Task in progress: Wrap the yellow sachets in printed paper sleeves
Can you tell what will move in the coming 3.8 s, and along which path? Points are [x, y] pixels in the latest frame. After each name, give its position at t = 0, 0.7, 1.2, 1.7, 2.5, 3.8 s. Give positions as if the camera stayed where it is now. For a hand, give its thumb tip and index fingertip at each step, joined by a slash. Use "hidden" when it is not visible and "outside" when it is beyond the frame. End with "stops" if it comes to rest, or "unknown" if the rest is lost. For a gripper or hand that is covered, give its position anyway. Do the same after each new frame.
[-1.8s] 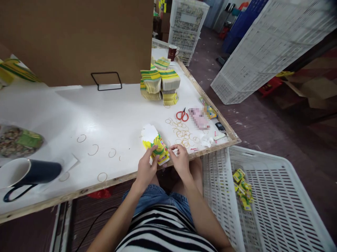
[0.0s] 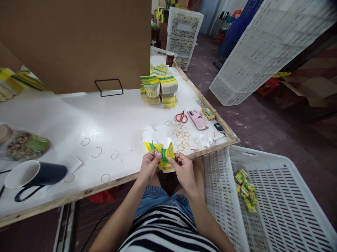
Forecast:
yellow-green printed paper sleeve: [166, 152] [173, 168] [174, 165] [175, 165] [273, 159] hidden
yellow-green printed paper sleeve: hidden [155, 142] [155, 142] [155, 142] [157, 145] [165, 151]
left hand: [163, 153]/[164, 153] [170, 170]/[168, 158] [173, 165]/[172, 153] [175, 164]/[173, 150] [163, 155]/[163, 146] [162, 152]/[165, 151]
right hand: [168, 158]/[169, 159] [178, 156]/[177, 159] [185, 154]/[178, 155] [177, 159]/[176, 151] [213, 153]/[211, 153] [169, 160]/[169, 157]

